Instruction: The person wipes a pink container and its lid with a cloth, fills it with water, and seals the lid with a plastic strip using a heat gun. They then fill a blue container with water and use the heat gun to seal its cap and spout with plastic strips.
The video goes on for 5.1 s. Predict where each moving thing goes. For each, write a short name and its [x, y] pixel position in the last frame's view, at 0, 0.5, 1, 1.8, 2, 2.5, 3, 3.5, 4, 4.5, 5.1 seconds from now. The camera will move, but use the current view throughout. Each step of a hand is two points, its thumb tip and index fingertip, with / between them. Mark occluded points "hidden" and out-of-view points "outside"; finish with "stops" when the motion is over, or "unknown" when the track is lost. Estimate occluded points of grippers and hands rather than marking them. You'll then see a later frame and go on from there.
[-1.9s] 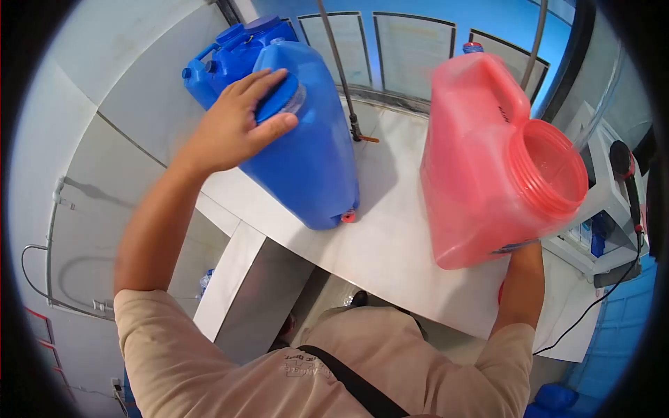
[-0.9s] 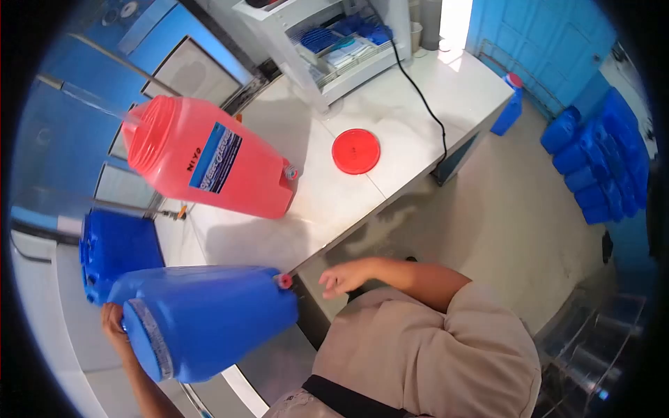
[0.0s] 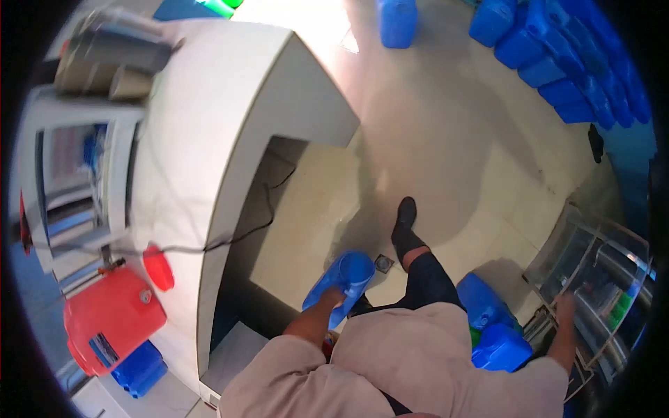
blue water container with round lid: [343, 284] [429, 80] hidden hidden hidden hidden hidden hidden hidden hidden hidden
round red lid: [158, 268] [158, 268] [158, 268] [141, 282] [137, 295] [120, 309] [107, 323] [95, 331] [91, 330] [83, 332] [74, 334]
pink cloth: hidden hidden hidden [31, 142] hidden [97, 323] [95, 347] [77, 339] [77, 351] [84, 362] [78, 363]
left hand: [346, 297]/[340, 294] [419, 123]/[423, 124] [185, 311]/[167, 300] [146, 310]/[126, 291] [140, 324]/[123, 302] [103, 329]/[97, 300] [95, 343]/[85, 317] [88, 354]/[75, 331] [85, 352]/[70, 330] [101, 358]/[68, 319] [87, 368]/[64, 347]
right hand: [562, 294]/[562, 292] [488, 328]/[489, 328] [310, 223]/[302, 204] unknown

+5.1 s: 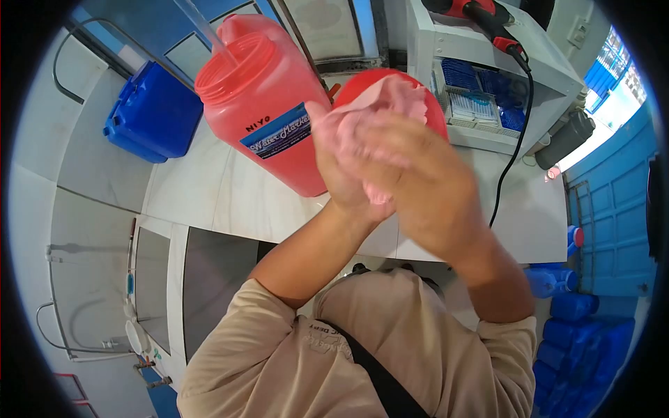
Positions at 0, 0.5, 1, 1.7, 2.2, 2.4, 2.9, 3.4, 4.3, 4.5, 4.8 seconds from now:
round red lid: [392, 110] [416, 178] [412, 201] [423, 167] [443, 187] [426, 196] [382, 152] [365, 175] [393, 201] [393, 184] [378, 180]
pink cloth: [371, 125] [458, 144] [415, 148] [454, 132] [472, 173] [457, 134] [369, 201] [389, 155] [390, 135] [354, 110] [348, 107]
left hand: [291, 115]/[389, 80] [410, 208]/[428, 131] [422, 195]/[417, 102] [393, 150]/[420, 112] [430, 287]/[433, 101] [454, 275]/[434, 134] [316, 171]/[364, 122] [303, 163]/[359, 117] [401, 207]/[378, 166] [398, 195]/[374, 172] [365, 184]/[353, 173]
right hand: [397, 178]/[361, 159] [472, 151]/[468, 123] [445, 168]/[430, 145] [464, 161]/[452, 139] [471, 169]/[459, 134] [470, 185]/[469, 138] [375, 217]/[348, 196] [388, 208]/[368, 183] [404, 135]/[387, 115] [357, 110]/[345, 91] [341, 98]/[335, 86]

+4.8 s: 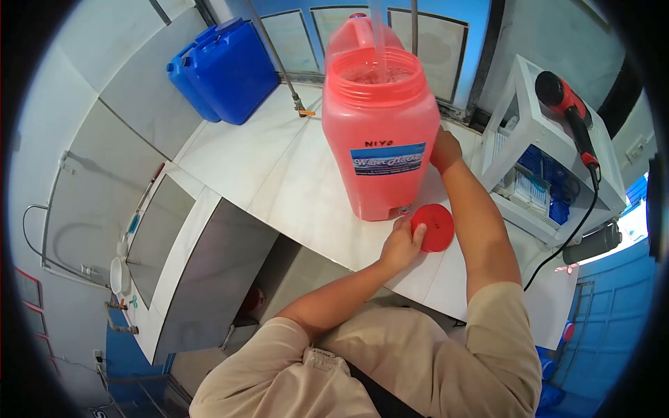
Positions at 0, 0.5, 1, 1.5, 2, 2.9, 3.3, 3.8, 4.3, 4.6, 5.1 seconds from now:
pink cloth: [442, 155] [442, 148] [442, 139] [431, 159] [404, 49] [412, 63] [417, 73] [425, 160] [418, 161] [435, 126] [360, 202]
left hand: [424, 229]/[414, 214] [364, 208]/[347, 172] [306, 78]/[314, 52] [312, 73]/[326, 51] [307, 38]/[313, 38] [324, 38]/[337, 47] [317, 47]/[334, 49] [302, 68]/[317, 68] [309, 69]/[321, 75] [309, 57]/[322, 67] [313, 57]/[328, 67]
right hand: [427, 139]/[426, 125] [429, 157]/[430, 146] [454, 142]/[448, 121] [431, 147]/[427, 131] [409, 45]/[399, 37] [425, 161]/[410, 155] [421, 94]/[407, 71] [423, 150]/[415, 135] [414, 162]/[410, 147] [438, 151]/[424, 130] [341, 226]/[320, 212]

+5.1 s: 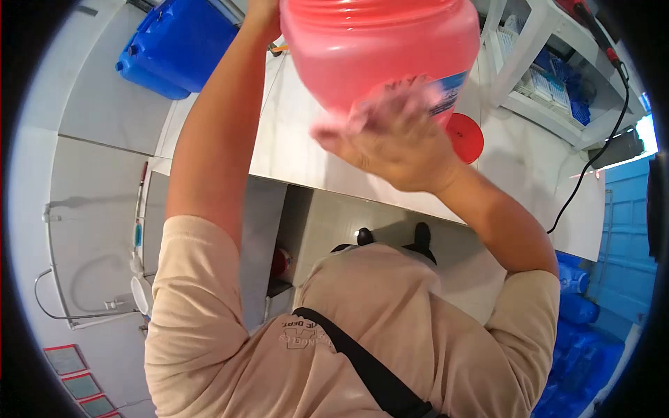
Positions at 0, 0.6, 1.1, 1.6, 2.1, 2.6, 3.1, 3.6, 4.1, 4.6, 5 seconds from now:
pink cloth: [387, 108] [364, 166] outside [318, 100] [306, 44] [270, 41] [431, 52] [478, 48] [434, 85] outside outside
left hand: outside outside [228, 18]/[259, 14] [202, 131]/[237, 108] [215, 199]/[243, 177] [162, 107]/[200, 70] outside outside outside outside outside
right hand: [368, 147]/[337, 132] [378, 178]/[353, 164] [286, 34]/[293, 2] [348, 119]/[319, 100] [314, 71]/[313, 56] [284, 95]/[266, 56] [411, 108]/[385, 59] [462, 54]/[476, 11] [427, 72]/[413, 61] outside outside

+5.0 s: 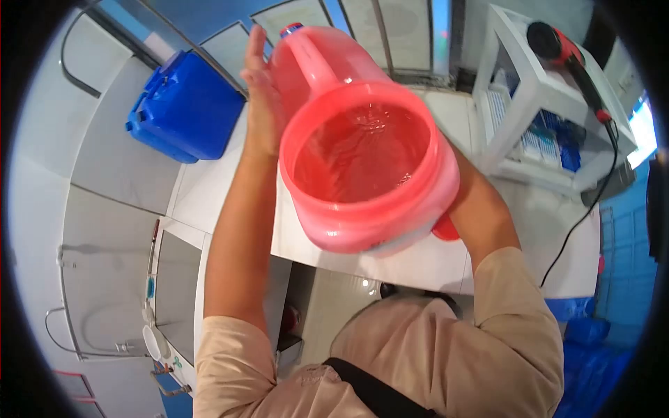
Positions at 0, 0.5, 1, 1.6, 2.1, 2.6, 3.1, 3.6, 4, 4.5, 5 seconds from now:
round red lid: [447, 227] [447, 227] [447, 227] [452, 215] [499, 220] [325, 122] [335, 119] [337, 121] [333, 117] [389, 148] [397, 143]
pink cloth: [361, 90] [430, 230] [557, 176] [634, 129] [617, 113] stops
left hand: [239, 71]/[258, 32] [241, 76]/[275, 29] [252, 150]/[280, 117] [477, 248]/[476, 209] [506, 258]/[516, 198] [406, 170]/[352, 41] [463, 169]/[347, 77] [458, 126]/[329, 80] [422, 123]/[301, 102] [452, 194]/[409, 75] [450, 177]/[402, 74]
right hand: [376, 69]/[364, 73] [427, 239]/[451, 197] [439, 164]/[417, 161] unknown

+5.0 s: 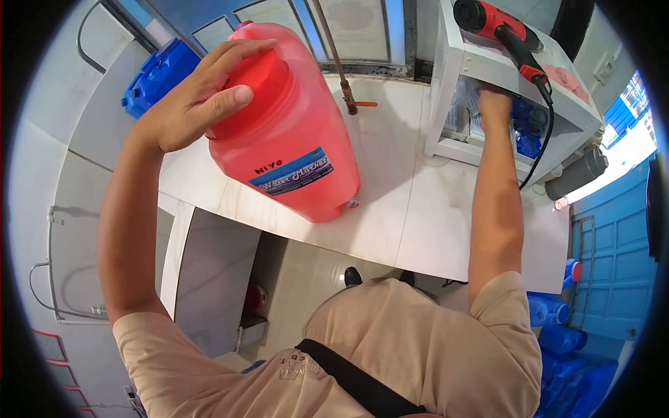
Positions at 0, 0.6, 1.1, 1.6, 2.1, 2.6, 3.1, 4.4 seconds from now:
round red lid: [249, 88] [242, 94] [234, 91] [218, 94] stops
printed plastic seal strip: hidden [495, 99] [470, 128] [402, 94] [235, 27] [223, 102] [262, 86] [258, 113]
red and black heat gun: [499, 29] [499, 29] [499, 29] [499, 29] [499, 29] [499, 29] [499, 29] [567, 142]
left hand: [249, 93]/[267, 48] [254, 82]/[257, 47] [274, 64]/[255, 42] [359, 117]/[383, 30] [199, 76]/[191, 43] [181, 145]/[184, 122] [230, 131]/[241, 26] [226, 134]/[276, 50]
right hand: [494, 72]/[500, 67] [492, 94]/[497, 97] [469, 129]/[474, 130] [419, 84]/[416, 82] outside/[284, 2] [251, 79]/[273, 66] [295, 20]/outside [558, 230]/[557, 163]

